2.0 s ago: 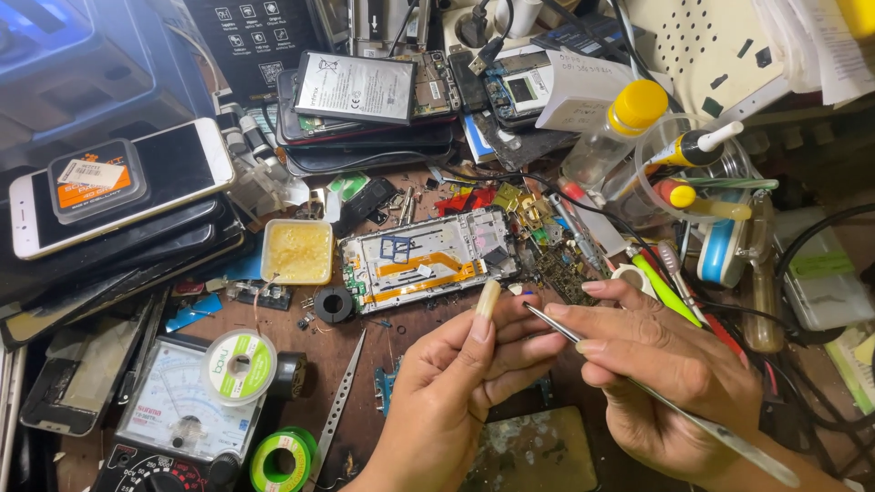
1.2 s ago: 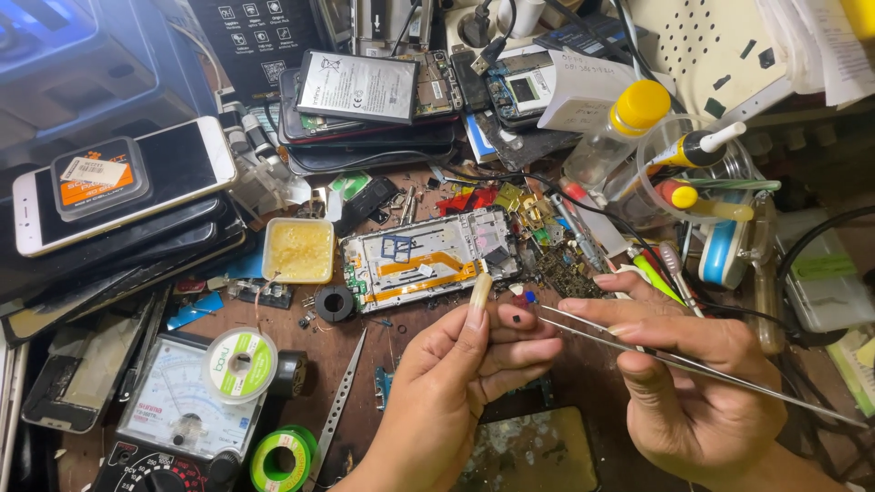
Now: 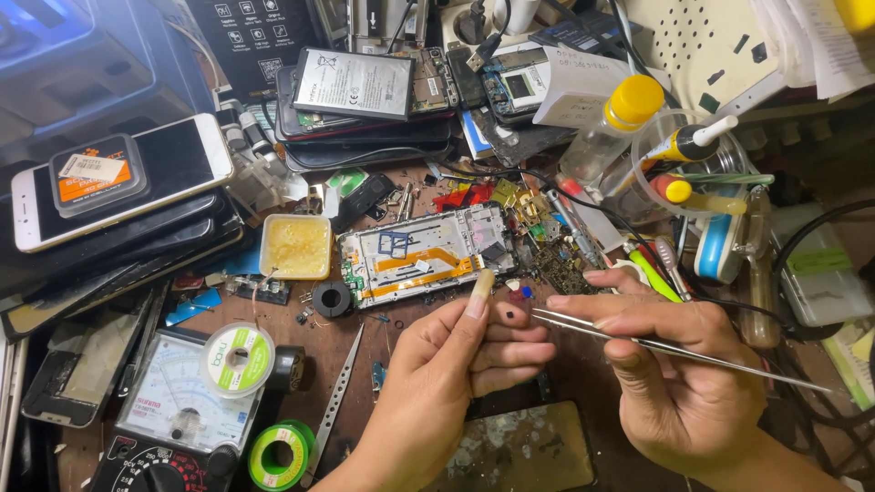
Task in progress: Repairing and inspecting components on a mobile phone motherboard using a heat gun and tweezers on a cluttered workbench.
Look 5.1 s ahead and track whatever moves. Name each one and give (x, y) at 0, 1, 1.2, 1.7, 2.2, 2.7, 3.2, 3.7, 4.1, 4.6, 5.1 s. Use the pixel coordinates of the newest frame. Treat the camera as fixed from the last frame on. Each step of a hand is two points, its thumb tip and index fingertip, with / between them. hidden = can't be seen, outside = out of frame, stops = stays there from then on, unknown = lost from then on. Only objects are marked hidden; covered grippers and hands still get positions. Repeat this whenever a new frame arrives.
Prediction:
long metal tweezers: (680, 351) (632, 290) (631, 291) (632, 292) (640, 289) (613, 298) (607, 303) (613, 304) (608, 306) (612, 308) (605, 312)
tiny black chip: (511, 314) (528, 340) (527, 341) (527, 343) (532, 337) (521, 322) (519, 319) (522, 321) (520, 321) (523, 321) (517, 324)
left hand: (478, 300)/(519, 322) (483, 302)/(531, 347) (482, 305)/(530, 349) (480, 305)/(528, 349) (482, 302)/(530, 347) (375, 266)/(427, 292) (389, 271)/(441, 298) (399, 277)/(447, 303) (401, 276)/(450, 304) (404, 278)/(453, 306) (407, 277)/(456, 307)
right hand: (621, 347)/(602, 330) (597, 290)/(583, 308) (593, 292)/(582, 309) (593, 292)/(577, 319) (606, 291)/(594, 301) (573, 301)/(572, 309) (565, 307)/(586, 369) (572, 304)/(582, 340) (565, 310)/(571, 323) (569, 309)/(584, 363) (562, 314)/(573, 345)

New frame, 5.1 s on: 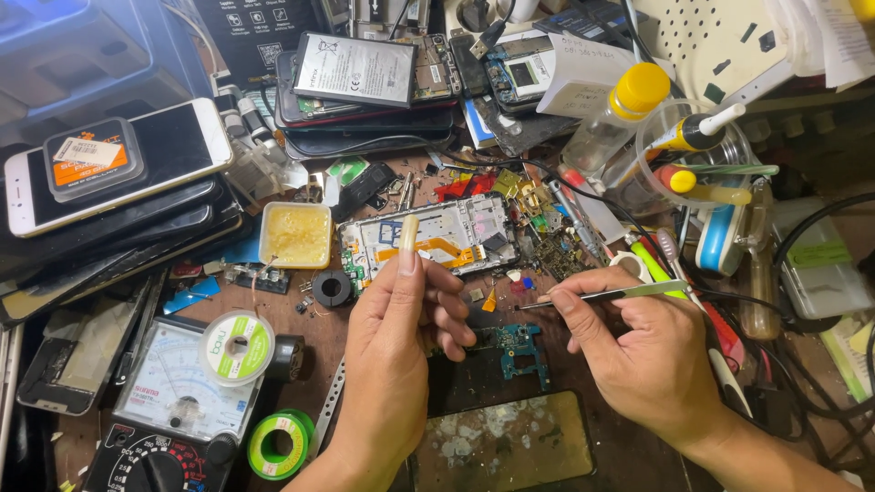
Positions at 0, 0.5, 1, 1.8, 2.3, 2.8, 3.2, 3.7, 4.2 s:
long metal tweezers: (604, 295) (650, 301) (651, 340) (615, 404) (598, 393) (596, 399) (600, 410) (610, 419) (618, 424)
left hand: (407, 258)/(457, 290) (400, 263)/(448, 293) (394, 270)/(444, 293) (460, 396)/(460, 354) (408, 370)/(430, 346) (393, 370)/(437, 348) (406, 370)/(435, 358) (411, 367)/(429, 359) (402, 365)/(426, 363)
right hand: (562, 297)/(572, 329) (597, 293)/(576, 307) (603, 347)/(582, 332) (546, 403)/(551, 327) (538, 392)/(546, 329) (535, 386)/(543, 327) (538, 390)/(547, 337) (534, 420)/(545, 341) (535, 411)/(541, 339)

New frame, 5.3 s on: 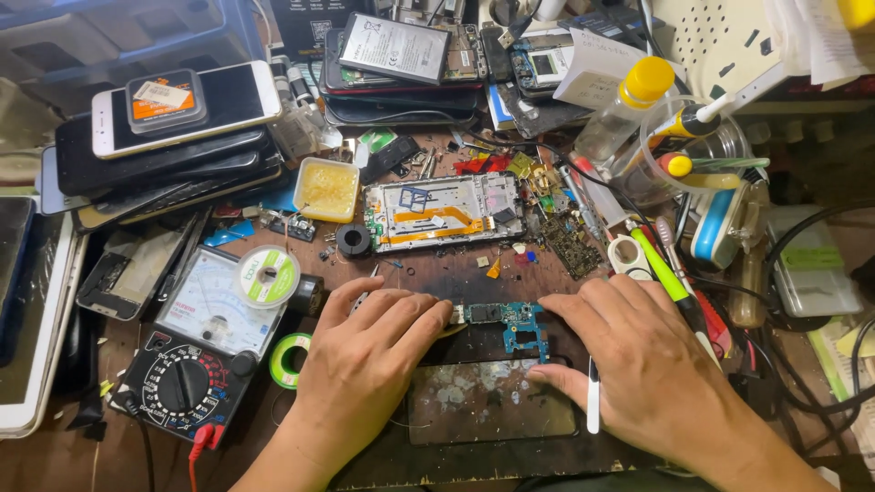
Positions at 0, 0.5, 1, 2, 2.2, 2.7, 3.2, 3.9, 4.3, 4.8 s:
long metal tweezers: (593, 376) (610, 357) (583, 245) (377, 145) (377, 145) (444, 100) (485, 82) (383, 141) (376, 150) (371, 154)
left hand: (428, 312)/(440, 309) (441, 395)/(432, 363) (259, 174)/(284, 159) (40, 250)/(160, 159) (45, 248)/(174, 161) (258, 122)/(314, 147) (269, 122)/(296, 168) outside/(0, 210) outside/(38, 203) outside/(59, 189)
right hand: (532, 375)/(547, 308) (564, 350)/(564, 307) (529, 252)/(512, 227) (340, 159)/(346, 161) (339, 158)/(345, 161) (386, 116)/(404, 104) (428, 91)/(447, 76) (347, 159)/(346, 157) (339, 164)/(345, 166) (337, 169)/(342, 169)

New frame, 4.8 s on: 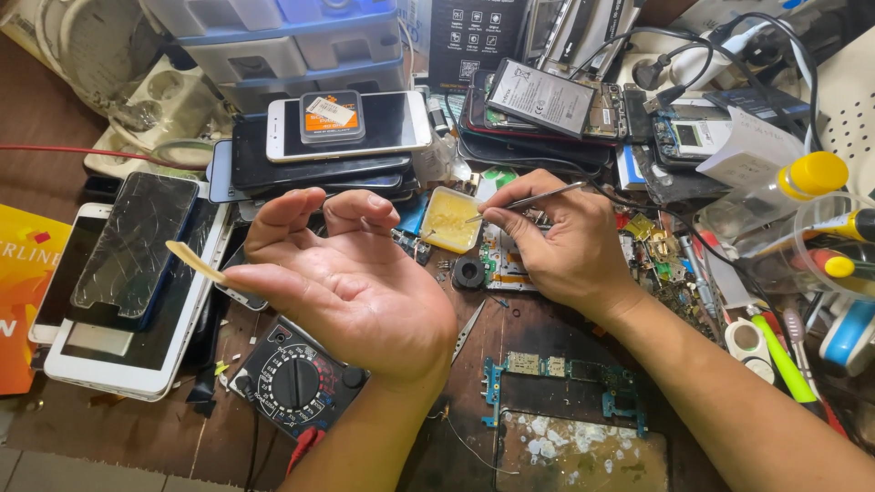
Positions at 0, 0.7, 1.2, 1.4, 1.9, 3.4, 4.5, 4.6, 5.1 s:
long metal tweezers: (525, 201) (525, 202) (522, 202) (528, 201) (651, 266) (731, 404) (715, 447) (708, 453) (704, 457)
left hand: (238, 283)/(304, 207) (248, 274)/(311, 204) (254, 274)/(316, 208) (254, 274)/(316, 208) (270, 272)/(331, 204) (586, 402)/(556, 396) (579, 394)/(555, 393) stops
right hand: (488, 209)/(492, 209) (488, 210)/(491, 209) (485, 209)/(489, 210) (485, 207)/(492, 208) (567, 269)/(573, 265) (675, 398)/(672, 387) (683, 445)/(666, 419) (689, 454)/(658, 424) (706, 480)/(651, 430)

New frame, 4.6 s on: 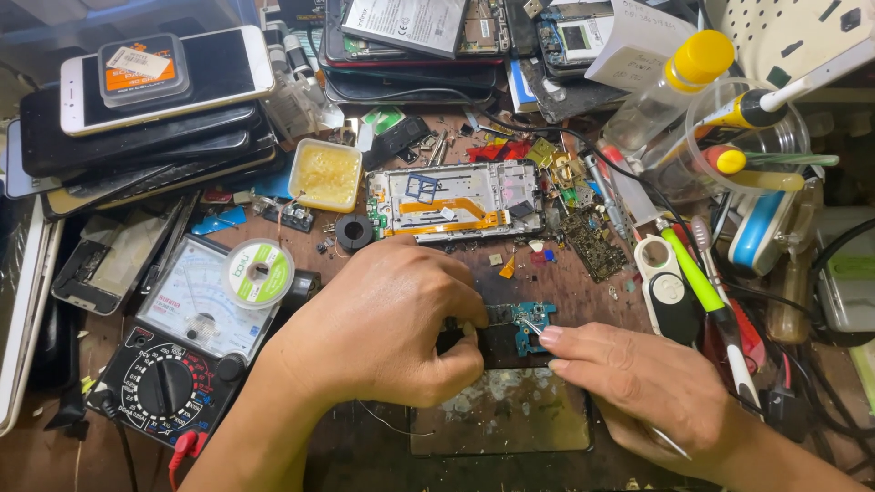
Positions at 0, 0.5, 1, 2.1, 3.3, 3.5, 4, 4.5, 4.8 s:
long metal tweezers: (604, 387) (598, 393) (593, 399) (599, 399) (618, 369) (619, 369) (616, 374) (616, 381) (593, 399)
right hand: (588, 390)/(554, 365) (598, 417)/(549, 372) (589, 416)/(547, 377) (589, 414)/(550, 376) (578, 363)/(564, 352) (579, 365)/(564, 351) (578, 370)/(563, 356) (574, 372)/(561, 354) (583, 413)/(547, 369)

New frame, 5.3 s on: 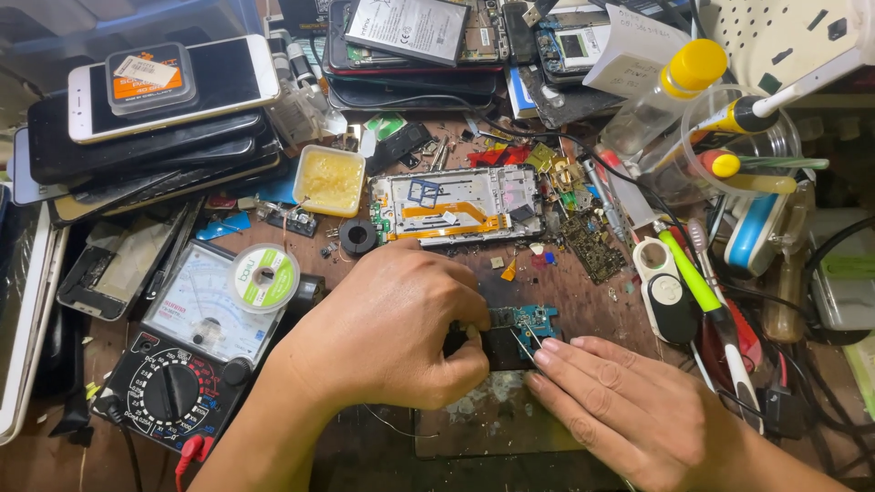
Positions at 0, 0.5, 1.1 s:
long metal tweezers: (574, 407) (576, 408) (655, 395)
right hand: (580, 427)/(538, 384) (575, 420)/(534, 379) (621, 372)/(600, 352)

